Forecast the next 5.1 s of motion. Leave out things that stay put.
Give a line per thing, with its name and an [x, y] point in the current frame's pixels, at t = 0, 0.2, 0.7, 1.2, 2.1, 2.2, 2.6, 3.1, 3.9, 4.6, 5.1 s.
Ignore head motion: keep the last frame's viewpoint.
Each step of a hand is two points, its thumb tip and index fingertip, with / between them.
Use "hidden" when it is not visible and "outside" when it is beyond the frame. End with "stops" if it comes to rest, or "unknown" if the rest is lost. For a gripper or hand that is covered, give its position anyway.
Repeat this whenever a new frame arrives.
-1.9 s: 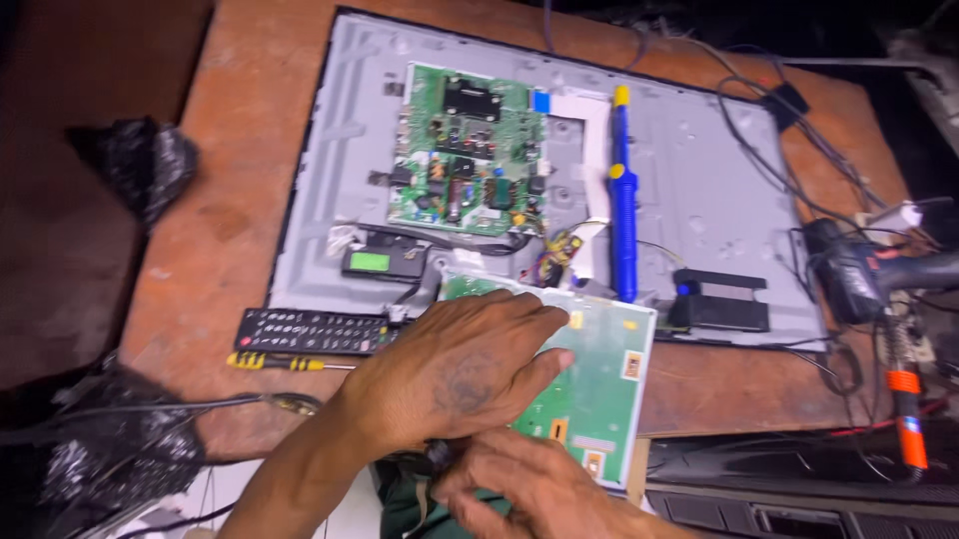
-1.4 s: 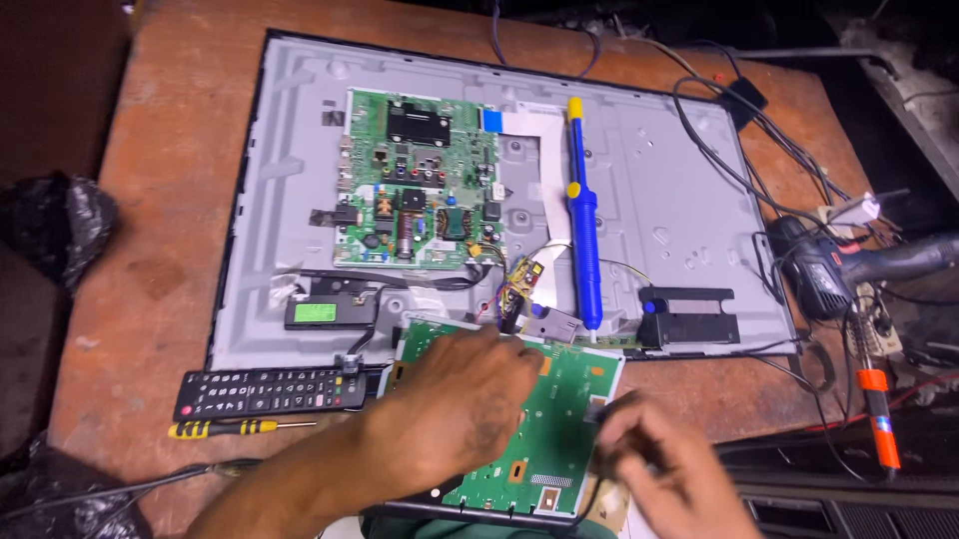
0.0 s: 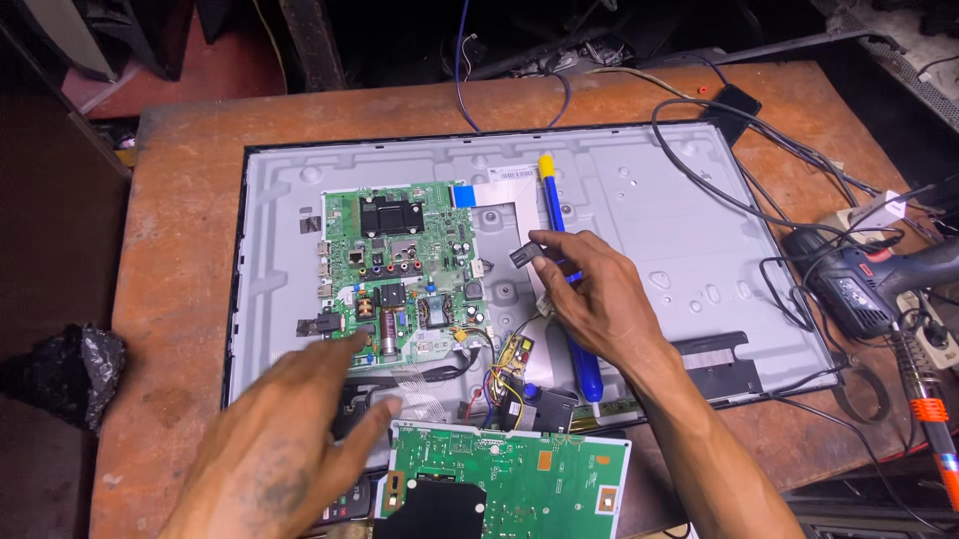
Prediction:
black power cord with plug: [527, 255] [514, 265] [542, 279] [451, 308] [341, 285] [349, 284] [285, 292] [297, 328] [300, 325] stops
left hand: [394, 409]/[370, 338] [382, 388]/[355, 324] [383, 386]/[359, 323] [463, 419]/[441, 382] [341, 316]/[334, 272] [352, 312]/[346, 278] [276, 317]/[284, 271] [301, 352]/[301, 321] [295, 343]/[287, 327] stops
right hand: [541, 269]/[533, 243] [525, 279]/[522, 256] [538, 290]/[527, 267] [470, 323]/[450, 293] [362, 302]/[358, 294] [371, 315]/[362, 296] [485, 352]/[482, 295] [498, 365]/[499, 319] [501, 361]/[513, 321] [514, 364]/[513, 319] [508, 360]/[511, 307]

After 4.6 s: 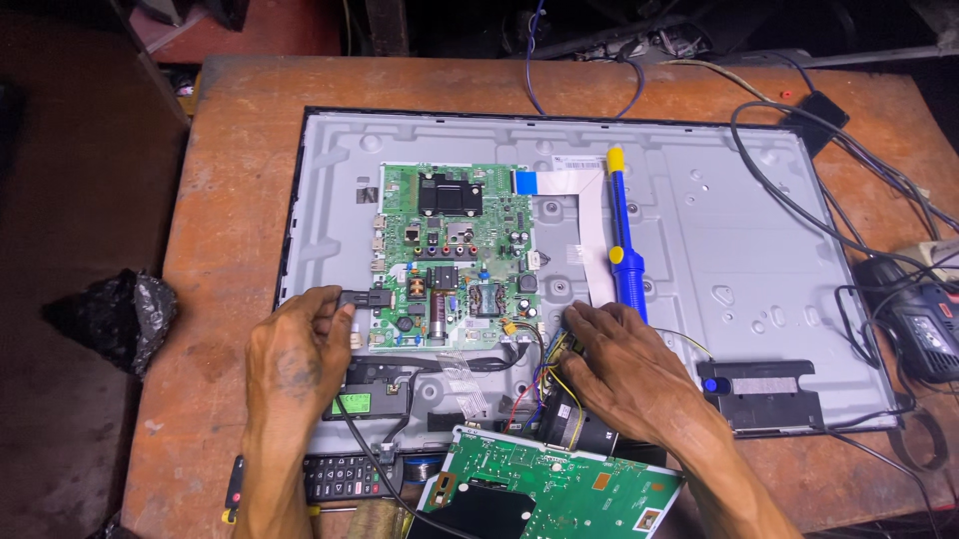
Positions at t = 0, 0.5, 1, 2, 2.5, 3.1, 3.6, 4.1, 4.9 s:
black power cord with plug: [354, 299] [355, 299] [354, 298] [357, 300] [356, 298] [356, 295] [398, 294] [522, 346] [607, 389]
left hand: [348, 318]/[343, 300] [346, 321]/[337, 303] [348, 320]/[339, 303] [351, 319]/[345, 314] [351, 315]/[344, 305] [349, 315]/[343, 303] [395, 320]/[383, 296] [501, 383]/[525, 382] [610, 476]/[611, 407]
right hand: [566, 366]/[566, 318] [557, 360]/[564, 305] [554, 356]/[562, 308] [557, 351]/[567, 307] [551, 348]/[563, 305] [549, 350]/[562, 304] [553, 373]/[561, 320] [622, 409]/[613, 350] [652, 445]/[637, 387]

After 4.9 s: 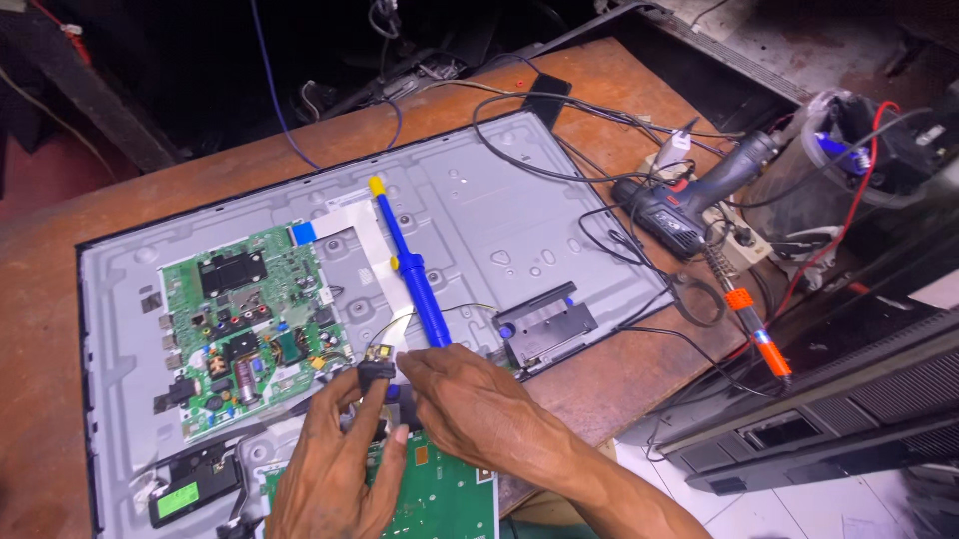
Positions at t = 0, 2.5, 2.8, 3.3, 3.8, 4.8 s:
black power cord with plug: [375, 373] outside outside outside outside [229, 492]
paintbrush with blue-tipped handle: outside outside outside outside outside [120, 403]
left hand: [400, 441]/[385, 385] outside outside outside outside [185, 395]/[218, 397]
right hand: [426, 401]/[399, 360] [477, 448]/[467, 404] outside/[312, 521] outside outside [231, 409]/[203, 310]

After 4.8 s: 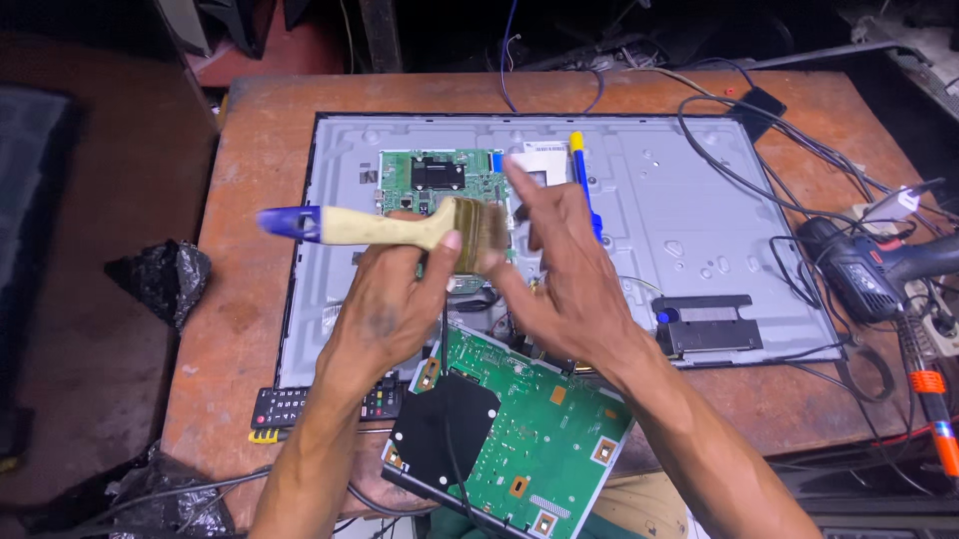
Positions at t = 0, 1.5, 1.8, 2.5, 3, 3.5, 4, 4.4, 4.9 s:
black power cord with plug: [445, 337] [392, 231] [402, 232] [394, 221] [388, 223] [391, 219] [401, 221] [375, 218] [371, 216]
paintbrush with blue-tipped handle: [402, 231] [459, 207] [455, 197] [445, 195] [484, 186] [542, 212] [522, 212] [512, 206] [434, 203]
left hand: [450, 244]/[451, 261] [381, 293]/[404, 251] [383, 295]/[408, 252] [378, 288]/[403, 246] [378, 285]/[398, 247] [385, 279]/[404, 248] [393, 276]/[413, 249] [367, 276]/[392, 243] [365, 276]/[387, 243]
right hand: [491, 266]/[502, 176] [462, 208]/[463, 219] [451, 197]/[466, 197] [444, 199]/[446, 192] [483, 188]/[481, 199] [545, 217]/[543, 223] [524, 218]/[521, 222] [515, 206]/[513, 218] [430, 210]/[437, 217]

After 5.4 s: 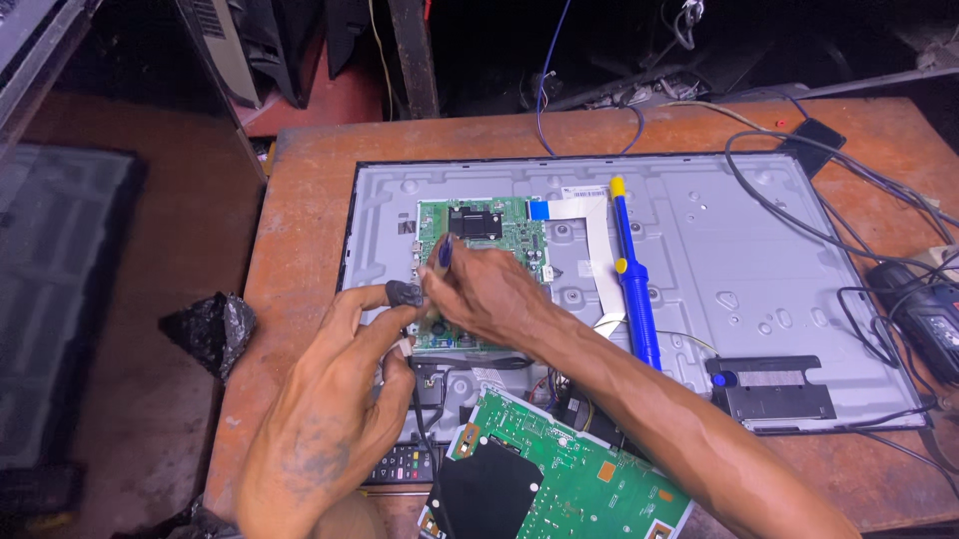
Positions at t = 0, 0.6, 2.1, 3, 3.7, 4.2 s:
black power cord with plug: [403, 293] [414, 297] [406, 291] [395, 293] [361, 296] [373, 297]
paintbrush with blue-tipped handle: [437, 273] [448, 264] [441, 258] [401, 278] [389, 305] [458, 238]
left hand: [394, 364]/[421, 316] [409, 361]/[433, 318] [399, 359]/[425, 315] [387, 361]/[412, 316] [366, 369]/[390, 319] [376, 367]/[401, 313]
right hand: [425, 277]/[439, 274] [440, 271]/[454, 275] [424, 272]/[439, 275] [409, 300]/[390, 299] [397, 333]/[381, 331] [452, 248]/[464, 249]

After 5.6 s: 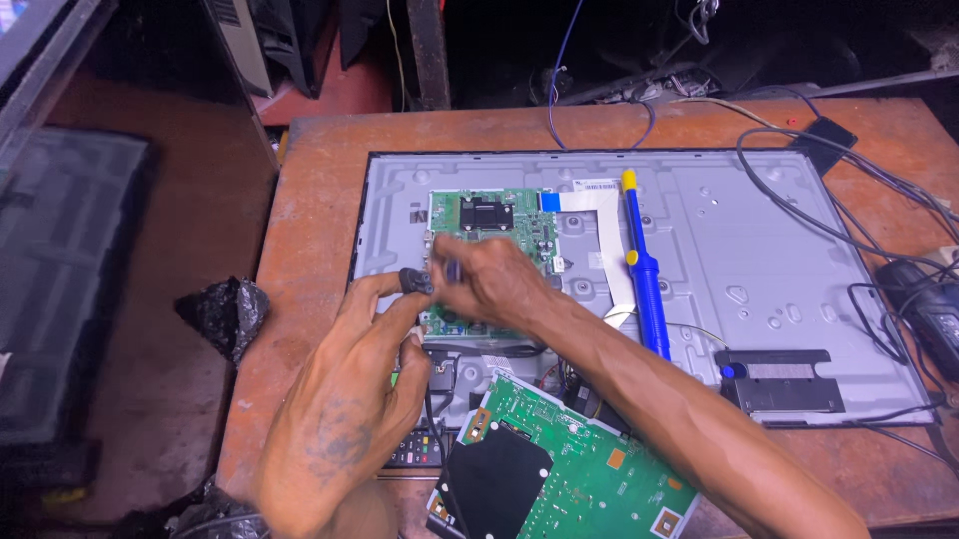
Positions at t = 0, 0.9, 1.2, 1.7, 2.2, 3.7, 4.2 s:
black power cord with plug: [415, 281] [417, 287] [380, 284] [366, 292] [370, 285] [385, 274] [398, 275]
paintbrush with blue-tipped handle: [444, 269] [432, 298] [427, 267] [423, 287] [423, 289] [461, 266] [475, 261]
left hand: [408, 356]/[432, 309] [412, 358]/[432, 311] [386, 358]/[408, 310] [371, 365]/[391, 316] [366, 353]/[396, 298] [382, 346]/[407, 298] [395, 346]/[418, 303]
right hand: [434, 268]/[443, 273] [439, 302]/[442, 303] [420, 285]/[422, 292] [415, 293]/[428, 301] [406, 297]/[416, 308] [462, 266]/[469, 273] [466, 258]/[479, 270]

